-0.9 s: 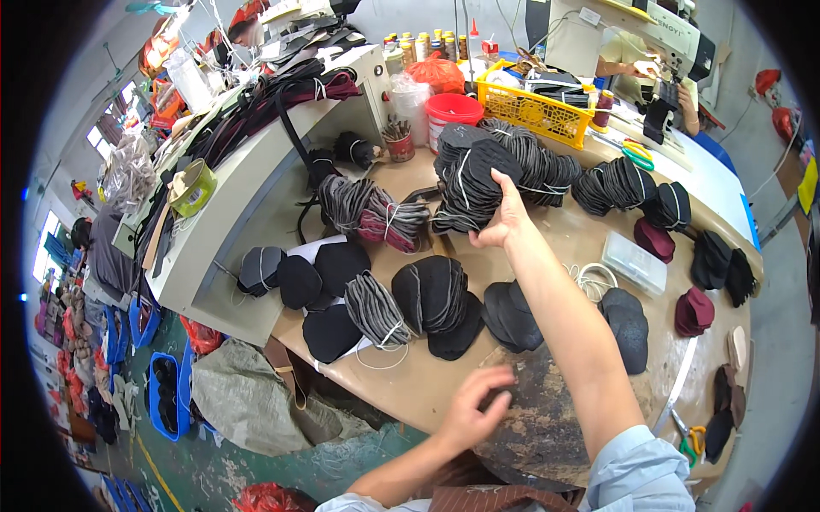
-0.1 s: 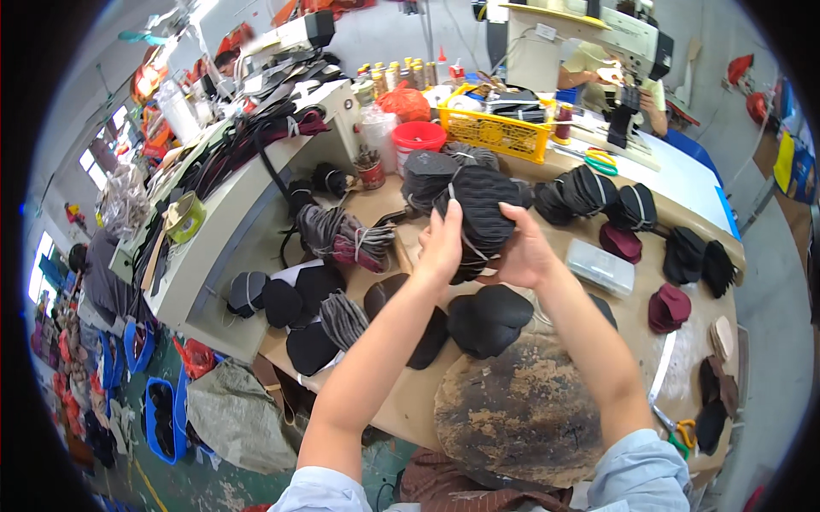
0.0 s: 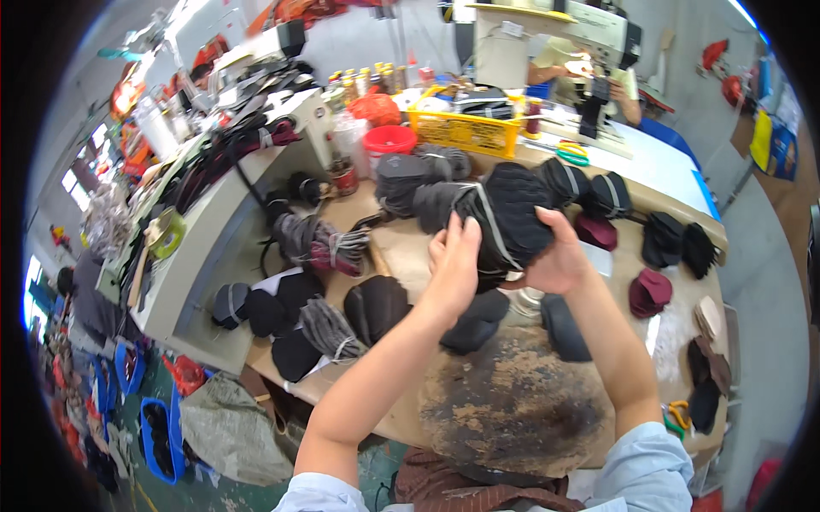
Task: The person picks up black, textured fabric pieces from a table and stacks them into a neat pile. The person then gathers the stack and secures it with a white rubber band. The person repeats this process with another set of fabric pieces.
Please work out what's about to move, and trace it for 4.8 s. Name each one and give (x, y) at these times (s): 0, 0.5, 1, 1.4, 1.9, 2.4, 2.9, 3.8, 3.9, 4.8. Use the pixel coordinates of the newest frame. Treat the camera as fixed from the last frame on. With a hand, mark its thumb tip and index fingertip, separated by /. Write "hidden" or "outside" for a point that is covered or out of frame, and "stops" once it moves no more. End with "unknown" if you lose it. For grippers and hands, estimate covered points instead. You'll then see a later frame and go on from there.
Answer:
stack of black fabric pieces: (512, 214) (699, 353) (676, 384) (636, 432) (565, 446) (548, 438) (545, 419) (608, 381) stops
tied bundle of black fabric pieces: (488, 253) (670, 346) (659, 356) stops
dark gray textured piece: hidden hidden hidden hidden hidden hidden hidden (476, 297) (473, 296) (521, 424)
single black fabric piece: hidden hidden hidden hidden hidden hidden hidden (611, 378) (613, 379) (578, 432)
white rubber band: hidden hidden hidden hidden hidden (568, 461) (653, 415) hidden hidden hidden
left hand: (477, 227)/(455, 215) (655, 391)/(667, 341) (631, 422)/(640, 390) (611, 454)/(617, 382) (558, 480)/(551, 405) (541, 422)/(548, 412) (543, 407)/(540, 391) (462, 314)/(468, 298) (463, 313)/(468, 302) (511, 492)/(518, 459)
right hand: (544, 209)/(498, 220) (717, 347)/(699, 329) (683, 408)/(695, 359) (643, 458)/(659, 399) (588, 480)/(603, 433) (596, 430)/(583, 398) (654, 427)/(666, 398) (619, 385)/(625, 360) (619, 383)/(631, 357) (594, 428)/(596, 414)

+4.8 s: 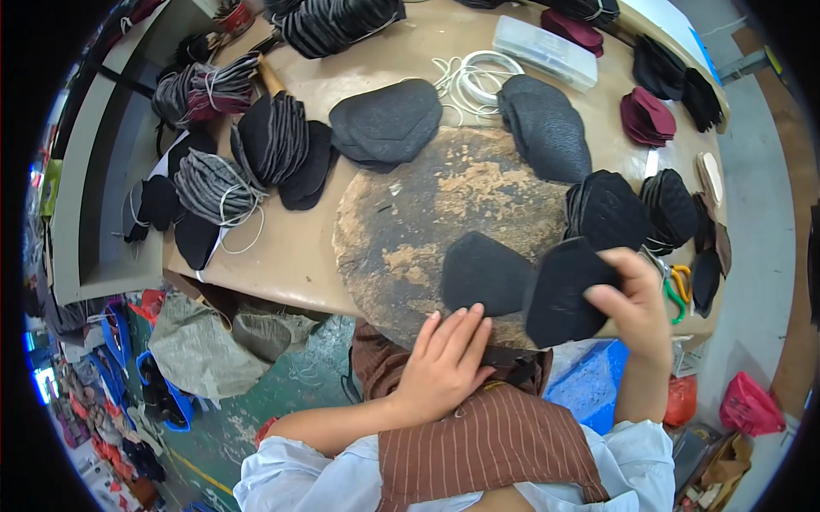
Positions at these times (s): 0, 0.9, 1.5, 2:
dark gray textured piece: (486, 273) (474, 255) stops
single black fabric piece: (569, 293) (495, 287) (494, 287) (500, 287)
left hand: (483, 371)/(485, 326) (455, 370)/(455, 332) (436, 349)/(459, 318) (488, 353)/(470, 300)
right hand: (592, 290)/(593, 268) (508, 281)/(511, 275) (507, 278)/(512, 273) (523, 289)/(537, 278)

